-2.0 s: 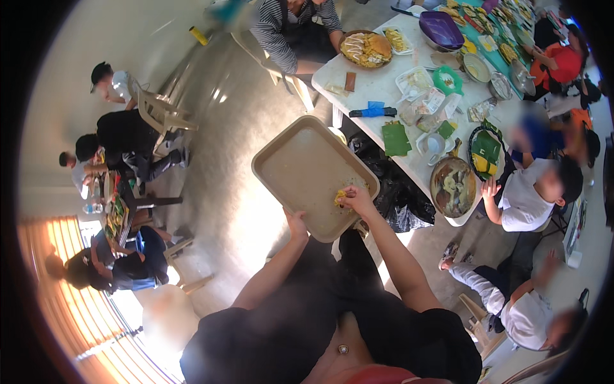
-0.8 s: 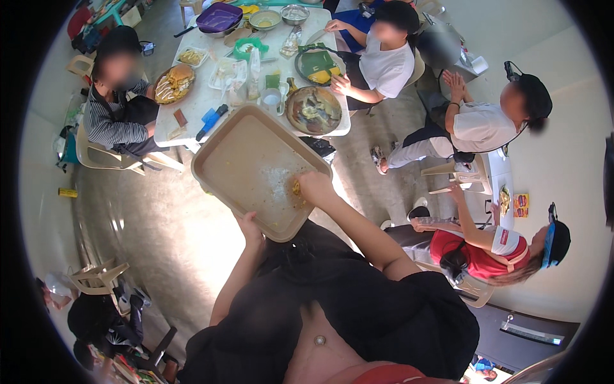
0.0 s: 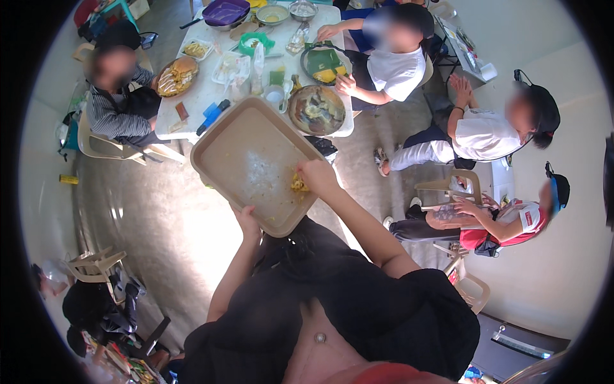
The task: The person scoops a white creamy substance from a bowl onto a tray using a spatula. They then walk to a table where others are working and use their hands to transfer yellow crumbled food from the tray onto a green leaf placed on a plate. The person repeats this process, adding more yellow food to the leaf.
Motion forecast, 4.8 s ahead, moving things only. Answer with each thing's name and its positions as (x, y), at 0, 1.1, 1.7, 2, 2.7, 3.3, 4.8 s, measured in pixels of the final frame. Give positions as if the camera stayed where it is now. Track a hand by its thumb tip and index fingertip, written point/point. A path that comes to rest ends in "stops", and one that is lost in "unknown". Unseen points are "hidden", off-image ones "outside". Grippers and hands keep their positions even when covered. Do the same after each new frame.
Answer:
brown plastic tray: (259, 166) (256, 166) (250, 165) (240, 173) (213, 188) (219, 182) (184, 187)
yellow crumbled food scraps: (298, 182) (299, 181) (292, 181) (285, 183) (256, 181) (263, 184) (228, 174)
left hand: (252, 207)/(235, 192) (251, 207)/(234, 193) (244, 208)/(227, 191) (238, 212)/(222, 200) (218, 223)/(202, 216) (220, 221)/(203, 212) (195, 226)/(178, 220)
right hand: (306, 172)/(303, 173) (307, 170)/(305, 170) (298, 170)/(295, 169) (277, 170)/(277, 160) (254, 154)/(258, 136) (266, 174)/(265, 168) (197, 152)/(184, 140)

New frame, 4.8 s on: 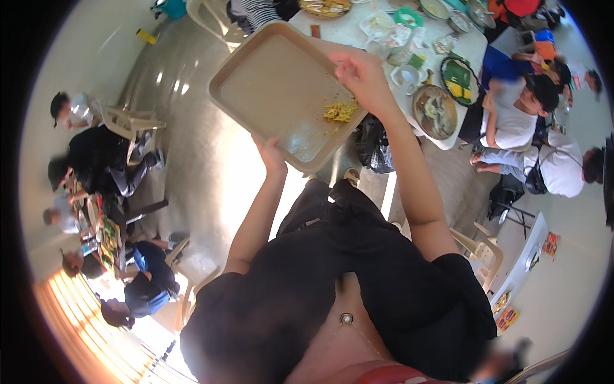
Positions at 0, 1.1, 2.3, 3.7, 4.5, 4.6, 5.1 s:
brown plastic tray: (288, 97) (266, 126) (310, 98) (309, 92) (325, 113) (331, 118) (385, 165)
yellow crumbled food scraps: (338, 112) (301, 125) (335, 105) (335, 100) (346, 129) (348, 137) (378, 194)
left hand: (276, 138)/(259, 122) (268, 159)/(250, 153) (305, 121)/(294, 115) (307, 110)/(296, 105) (312, 130)/(310, 124) (315, 134)/(315, 128) (364, 165)/(369, 159)
right hand: (341, 76)/(334, 57) (300, 132)/(300, 113) (340, 108)/(338, 102) (374, 92)/(375, 88) (350, 131)/(349, 131) (352, 140)/(352, 139) (399, 189)/(399, 183)

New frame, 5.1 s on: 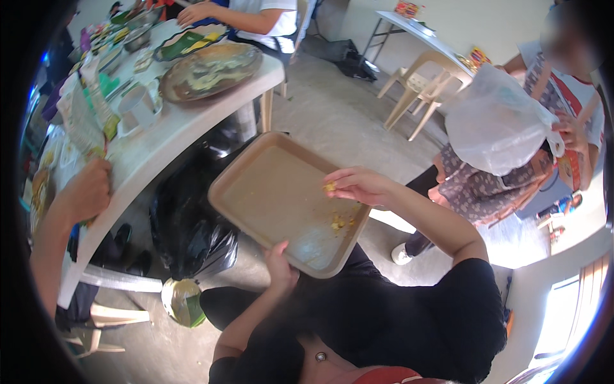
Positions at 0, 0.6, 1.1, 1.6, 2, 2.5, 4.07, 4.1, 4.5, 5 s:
brown plastic tray: (290, 204) (398, 181) (384, 174) (315, 194) (248, 219) (217, 228) (181, 273) (180, 272) (176, 284) (176, 280)
yellow crumbled food scraps: (339, 223) (424, 218) (411, 208) (351, 224) (284, 255) (262, 252) (231, 284) (230, 284) (230, 316) (231, 312)
left hand: (284, 242)/(275, 230) (379, 196)/(370, 187) (365, 195)/(351, 180) (294, 225)/(283, 205) (233, 259)/(218, 239) (219, 275)/(197, 257) (202, 320)/(175, 308) (201, 321)/(175, 309) (194, 332)/(169, 319) (191, 327)/(169, 315)
right hand: (338, 184)/(326, 181) (479, 168)/(472, 157) (455, 161)/(449, 150) (361, 143)/(352, 142) (232, 202)/(223, 203) (215, 241)/(198, 241) (180, 282)/(167, 288) (168, 276)/(154, 280) (213, 309)/(198, 315) (205, 306)/(194, 315)

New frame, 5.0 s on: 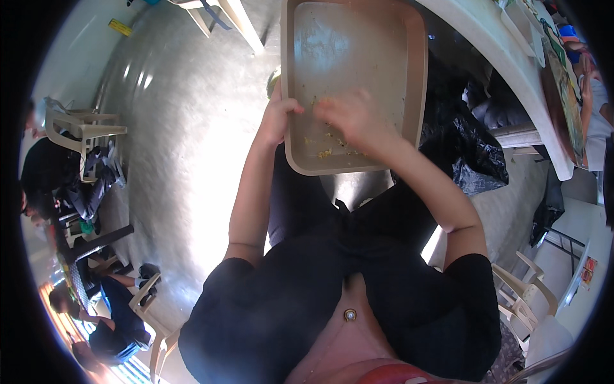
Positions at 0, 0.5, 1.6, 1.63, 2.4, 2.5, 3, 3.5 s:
brown plastic tray: (354, 83) (351, 75) (325, 72) (323, 72) (299, 67) (299, 68) (291, 68) (293, 69)
yellow crumbled food scraps: (331, 153) (338, 148) (350, 139) (349, 140) (338, 123) (346, 119) (344, 104) hidden
left hand: (299, 107)/(300, 76) (295, 103)/(294, 69) (271, 98)/(266, 64) (271, 99)/(266, 65) (252, 95)/(250, 70) (253, 96)/(251, 70) (259, 96)/(250, 79) (262, 98)/(251, 84)
right hand: (338, 124)/(320, 110) (332, 110)/(314, 96) (354, 131)/(332, 119) (357, 132)/(335, 120) (362, 114)/(349, 105) (366, 103)/(355, 92) (342, 111)/(350, 104) (338, 110)/(336, 108)

